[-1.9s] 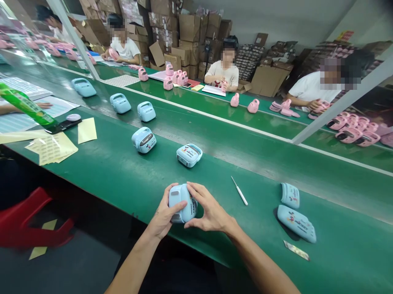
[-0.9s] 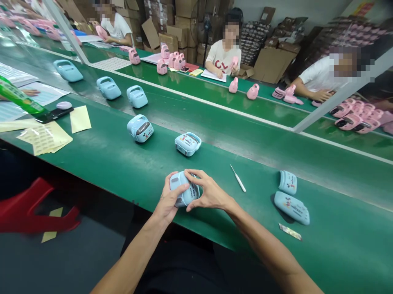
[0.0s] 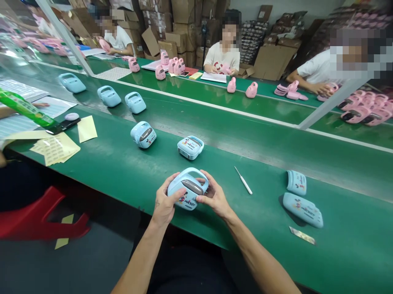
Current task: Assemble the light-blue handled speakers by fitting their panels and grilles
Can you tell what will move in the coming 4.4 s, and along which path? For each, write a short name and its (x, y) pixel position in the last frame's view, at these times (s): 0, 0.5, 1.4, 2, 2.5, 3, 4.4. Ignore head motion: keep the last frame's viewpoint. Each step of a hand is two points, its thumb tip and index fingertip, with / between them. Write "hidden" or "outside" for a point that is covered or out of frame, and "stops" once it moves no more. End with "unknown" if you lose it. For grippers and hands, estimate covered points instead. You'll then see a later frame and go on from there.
light-blue handled speaker: (187, 189) (183, 189) (184, 189) (186, 197) (187, 203) (179, 262) (184, 239)
left hand: (186, 188)/(180, 176) (163, 189)/(171, 176) (194, 201)/(183, 179) (192, 204)/(185, 177) (191, 203)/(188, 182) (181, 236)/(182, 225) (182, 237)/(185, 205)
right hand: (196, 200)/(199, 171) (193, 209)/(199, 168) (190, 206)/(188, 185) (192, 212)/(192, 185) (192, 215)/(192, 187) outside/(179, 225) (191, 292)/(189, 214)

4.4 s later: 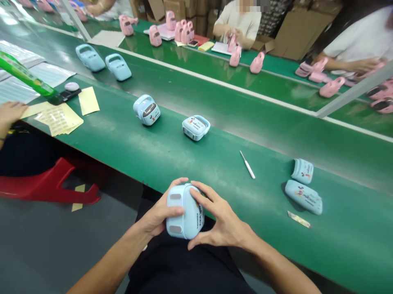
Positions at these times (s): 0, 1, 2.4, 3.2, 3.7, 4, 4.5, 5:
light-blue handled speaker: (184, 211) (189, 178) (201, 159) (200, 166) (201, 170) (202, 170) (209, 160) (206, 164)
left hand: (182, 209)/(186, 182) (193, 174)/(192, 159) (200, 167)/(197, 151) (202, 178)/(198, 157) (203, 182)/(203, 161) (203, 182)/(203, 162) (216, 171)/(210, 149) (212, 167)/(208, 151)
right hand: (189, 254)/(190, 189) (185, 204)/(191, 163) (202, 170)/(213, 148) (212, 174)/(213, 157) (213, 180)/(214, 160) (214, 180)/(213, 160) (225, 161)/(218, 153) (223, 163)/(213, 158)

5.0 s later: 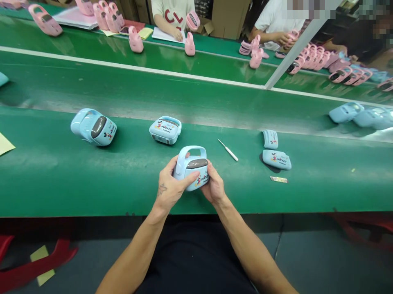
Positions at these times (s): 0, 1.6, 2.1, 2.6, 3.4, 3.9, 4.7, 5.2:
light-blue handled speaker: (192, 169) hidden hidden (169, 248) (171, 255) (171, 253) (168, 263) (195, 208)

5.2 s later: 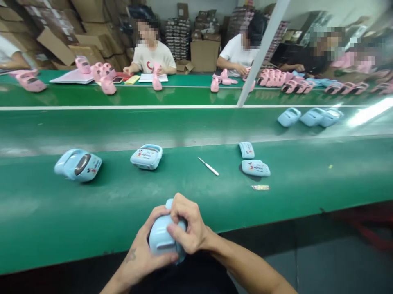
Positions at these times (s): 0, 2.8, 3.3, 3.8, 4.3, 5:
light-blue handled speaker: (167, 235) (26, 216) (22, 218) stops
light-blue handled speaker: (147, 157) (147, 157) (144, 160) (142, 191) (141, 176) (133, 152)
light-blue handled speaker: (79, 165) (79, 165) (79, 165) (79, 165) (79, 165) (125, 215)
white screwdriver: (209, 167) (209, 167) (209, 170) (181, 186) (151, 166) (151, 150)
left hand: (175, 255)/(169, 217) (2, 221)/outside (149, 165)/(134, 151) (146, 202)/(137, 185) (70, 172)/(27, 175) (93, 200)/(103, 211)
right hand: (167, 233)/(178, 230) (216, 177)/(219, 169) (210, 172)/(208, 171) (177, 187)/(176, 187) (146, 168)/(147, 172) (147, 151)/(143, 153)

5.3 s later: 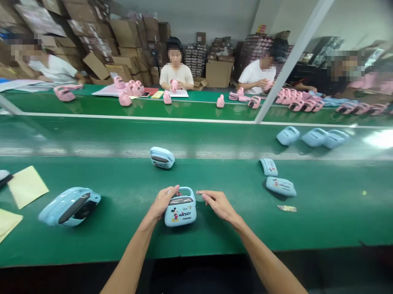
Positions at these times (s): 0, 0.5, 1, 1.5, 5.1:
light-blue handled speaker: (181, 208) (183, 199) (183, 199) (184, 202) hidden
white screwdriver: (203, 194) (204, 198) (204, 201) (206, 202) (229, 209)
left hand: (181, 186)/(179, 195) (187, 214)/(191, 191) (185, 213)/(191, 192) (184, 221)/(194, 201) (209, 221)/(215, 211)
right hand: (202, 196)/(196, 194) (203, 199)/(198, 199) (206, 200)/(202, 203) (205, 203)/(198, 203) (244, 183)/(237, 170)

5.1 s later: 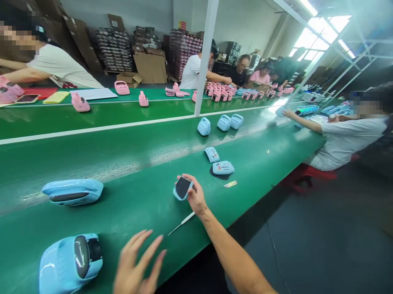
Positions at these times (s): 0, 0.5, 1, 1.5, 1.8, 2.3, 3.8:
light-blue handled speaker: (74, 192) (74, 192) (74, 192) (65, 206) (104, 211) (128, 237) (133, 244)
light-blue handled speaker: hidden hidden (77, 271) outside outside outside outside
white screwdriver: (184, 221) (184, 218) (177, 213) (74, 194) (111, 180) (144, 198) (157, 229)
light-blue Mickey front panel: (183, 188) (220, 169) (216, 179) stops
left hand: (164, 249)/(168, 233) (177, 221)/(180, 222) (71, 275)/(42, 271) outside outside (133, 261)/(138, 226) (136, 270)/(144, 232)
right hand: (187, 190)/(183, 176) (213, 167)/(223, 159) (176, 216)/(175, 216) (72, 200)/(78, 197) (110, 197)/(121, 191) (140, 206)/(150, 210) (163, 232)/(156, 234)

